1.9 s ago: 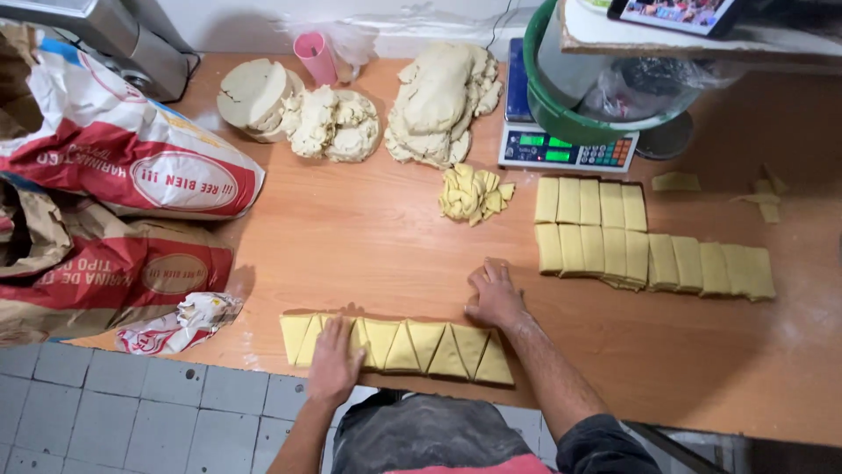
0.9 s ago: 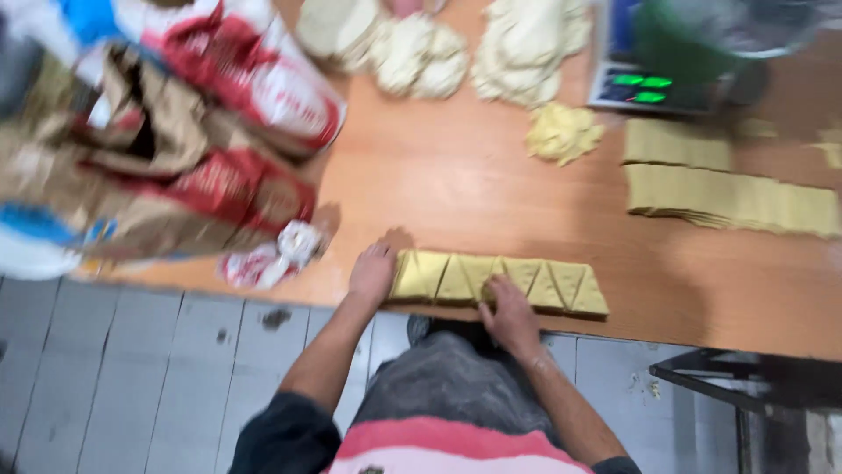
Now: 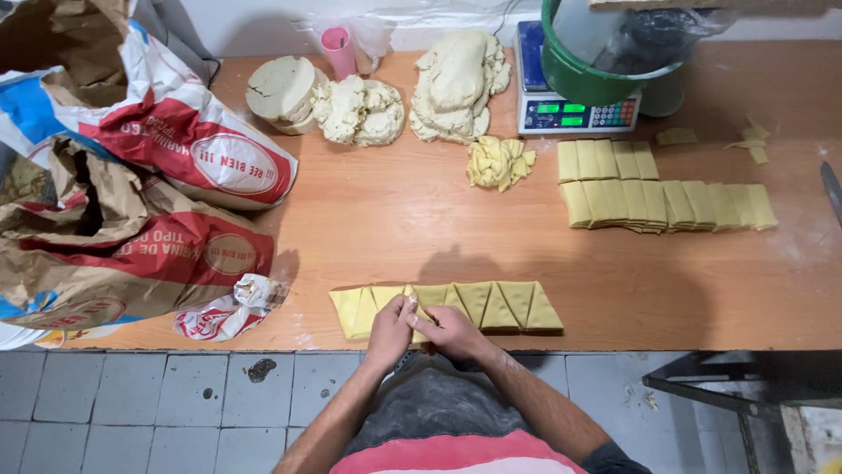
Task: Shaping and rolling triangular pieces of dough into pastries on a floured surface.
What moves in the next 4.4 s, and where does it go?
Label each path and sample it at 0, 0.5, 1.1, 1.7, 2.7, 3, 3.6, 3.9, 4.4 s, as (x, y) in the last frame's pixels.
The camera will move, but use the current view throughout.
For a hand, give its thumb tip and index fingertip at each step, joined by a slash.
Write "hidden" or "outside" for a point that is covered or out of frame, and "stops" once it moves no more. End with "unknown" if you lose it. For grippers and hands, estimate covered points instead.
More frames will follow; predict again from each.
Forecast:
yellow dough triangle: (413, 313) (441, 313) (398, 283) (324, 194) (324, 174) stops
yellow dough triangle: hidden hidden hidden hidden hidden (322, 316) (357, 328) (348, 324) (326, 283)
left hand: (412, 298)/(414, 314) (433, 281)/(426, 287) (376, 238)/(367, 239) (327, 157)/(325, 159) (328, 231)/(335, 228) (315, 331)/(337, 314) (362, 302)/(359, 314) (357, 287)/(366, 308) (329, 229)/(327, 255)
right hand: (411, 321)/(423, 333) (464, 323)/(472, 336) (443, 303)/(439, 316) (315, 215)/(309, 230) (324, 288)/(322, 279) (326, 319)/(318, 305) (359, 312)/(350, 331) (345, 308)/(346, 331) (323, 294)/(330, 315)

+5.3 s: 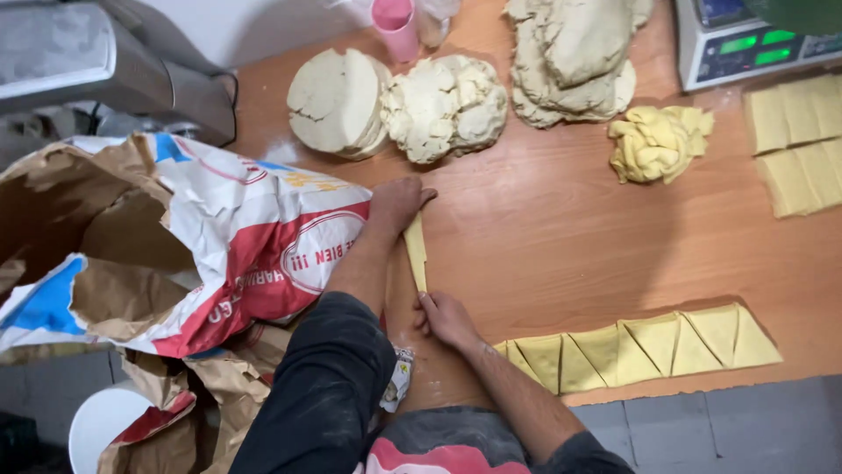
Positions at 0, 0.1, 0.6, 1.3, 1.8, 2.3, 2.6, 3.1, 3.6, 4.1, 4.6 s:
yellow dough triangle: (416, 246) (416, 243) (416, 265) (415, 229) (420, 221) (410, 173) stops
yellow dough triangle: hidden hidden hidden hidden (490, 364) (492, 362) (519, 357) (524, 355) (519, 358) (481, 329) (416, 245)
left hand: (438, 192)/(414, 194) (437, 192)/(415, 191) (420, 199)/(417, 196) (401, 217)/(407, 211) (400, 191)/(402, 185) (470, 247)/(476, 239) (547, 442)/(545, 404) (566, 408)/(568, 416) (583, 407)/(572, 416) (529, 337)/(501, 350) (436, 191)/(408, 202)
right hand: (423, 293)/(418, 310) (417, 286)/(413, 303) (487, 362)/(485, 341) (503, 370)/(501, 360) (496, 389)/(496, 379) (510, 414)/(507, 399) (545, 437)/(552, 416) (589, 437)/(574, 436) (580, 431)/(572, 434) (532, 429)/(536, 435) (439, 311)/(437, 324)

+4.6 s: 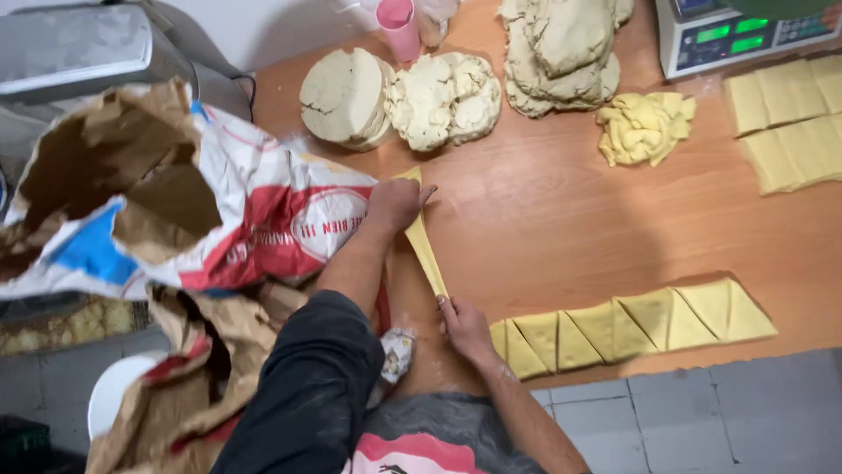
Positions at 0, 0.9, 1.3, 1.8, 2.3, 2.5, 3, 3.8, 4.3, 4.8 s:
yellow dough triangle: (422, 249) (410, 250) (421, 203) stops
yellow dough triangle: hidden (486, 337) (491, 334) (509, 350) (518, 353) (508, 347) (450, 291) (431, 251) (423, 222) (423, 222)
left hand: (435, 189)/(411, 201) (428, 194)/(409, 190) (476, 314)/(477, 310) (529, 391)/(531, 372) (538, 350)/(534, 351) (526, 338)/(518, 365) (446, 239)/(434, 253) (443, 185)/(430, 189) (485, 237)/(485, 237) (485, 405)/(480, 395)
right hand: (440, 299)/(439, 313) (491, 339)/(494, 331) (495, 322)/(496, 320) (537, 385)/(537, 384) (547, 367)/(537, 377) (538, 413)/(538, 413) (494, 373)/(491, 382) (430, 293)/(437, 307) (529, 366)/(513, 353) (556, 395)/(552, 387)

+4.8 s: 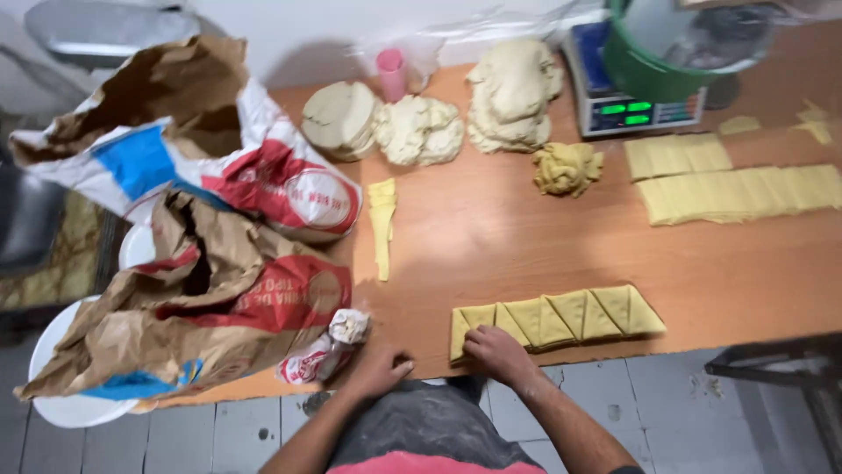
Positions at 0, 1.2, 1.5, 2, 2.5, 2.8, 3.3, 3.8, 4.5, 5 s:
yellow dough triangle: (459, 342) (471, 348) (468, 342) (465, 330) (485, 346) (473, 358) (456, 337) (395, 244) (378, 226) (377, 220)
left hand: (411, 366)/(408, 360) (463, 352)/(462, 345) (453, 360)/(452, 353) (450, 322)/(457, 321) (471, 338)/(480, 341) (466, 332)/(472, 339) (456, 300)/(443, 314) (408, 204)/(393, 202) (405, 204)/(395, 200) (347, 119)/(361, 121)
right hand: (471, 357)/(469, 350) (478, 351)/(475, 338) (486, 355)/(479, 350) (463, 347)/(465, 333) (480, 357)/(484, 350) (485, 333)/(472, 350) (456, 344)/(457, 355) (411, 285)/(405, 298) (380, 280)/(386, 286) (453, 336)/(446, 323)

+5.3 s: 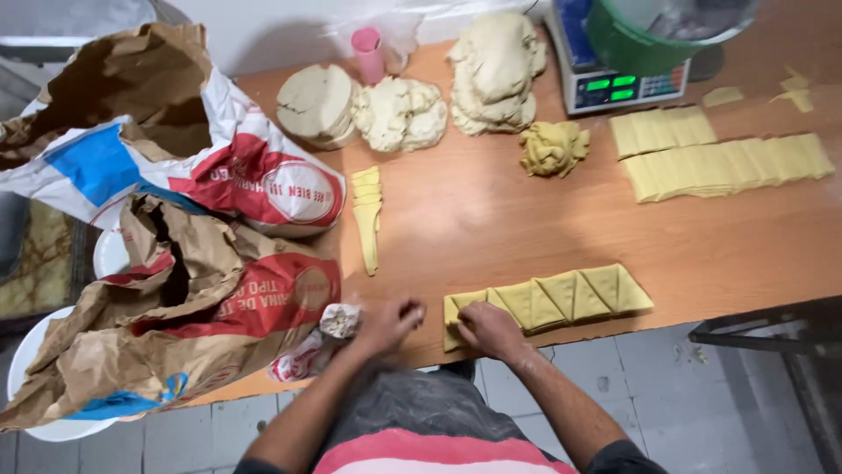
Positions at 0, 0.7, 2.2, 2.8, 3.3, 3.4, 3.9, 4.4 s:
yellow dough triangle: (455, 324) (472, 331) (367, 250) (371, 228) stops
yellow dough triangle: hidden hidden hidden hidden (441, 304) (433, 306) (432, 296) (448, 342)
yellow dough triangle: hidden hidden hidden hidden (445, 307) (440, 313) (511, 293) (517, 304)
left hand: (422, 312)/(423, 311) (485, 320)/(482, 320) (376, 199)/(368, 191) (427, 213)/(416, 209) (420, 334)/(418, 330) (430, 320)/(424, 312) (429, 295)/(436, 296) (462, 326)/(464, 335)
right hand: (458, 332)/(462, 324) (492, 326)/(482, 332) (368, 292)/(376, 300) (445, 333)/(434, 311) (444, 306)/(443, 302) (440, 310)/(438, 303) (533, 302)/(544, 287) (478, 323)/(470, 349)

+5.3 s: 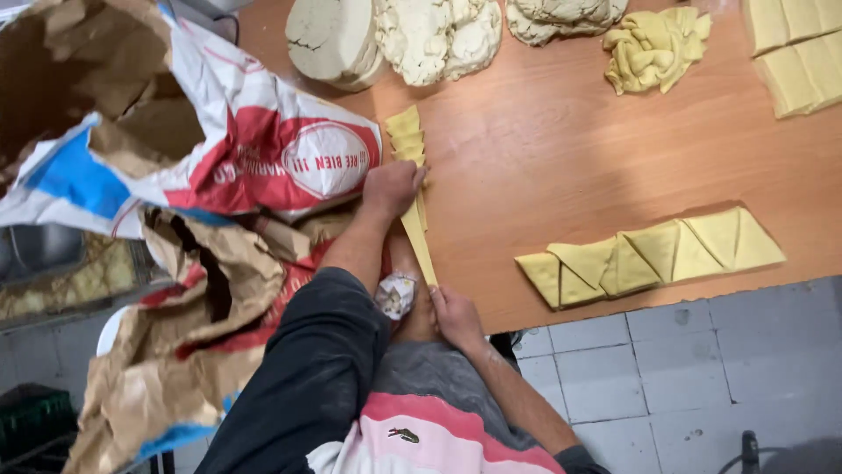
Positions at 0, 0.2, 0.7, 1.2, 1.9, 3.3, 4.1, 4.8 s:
yellow dough triangle: (416, 233) (424, 234) (431, 234) (413, 195) stops
yellow dough triangle: (587, 262) (587, 262) (565, 240) (548, 255) (542, 302) (431, 244) (415, 219) (415, 219)
yellow dough triangle: hidden hidden hidden hidden (552, 264) (552, 264) (528, 257) (542, 296)
left hand: (426, 170)/(411, 178) (433, 168)/(420, 172) (455, 163)/(440, 155) (552, 296)/(552, 250) (578, 300)/(566, 315) (435, 173)/(422, 184) (501, 252)/(501, 246) (554, 297)/(554, 302)
right hand: (432, 287)/(431, 304) (428, 283)/(428, 300) (558, 237)/(565, 223) (575, 287)/(582, 273) (579, 325)/(568, 329) (429, 297)/(440, 304) (539, 265)/(540, 253) (581, 317)/(580, 317)

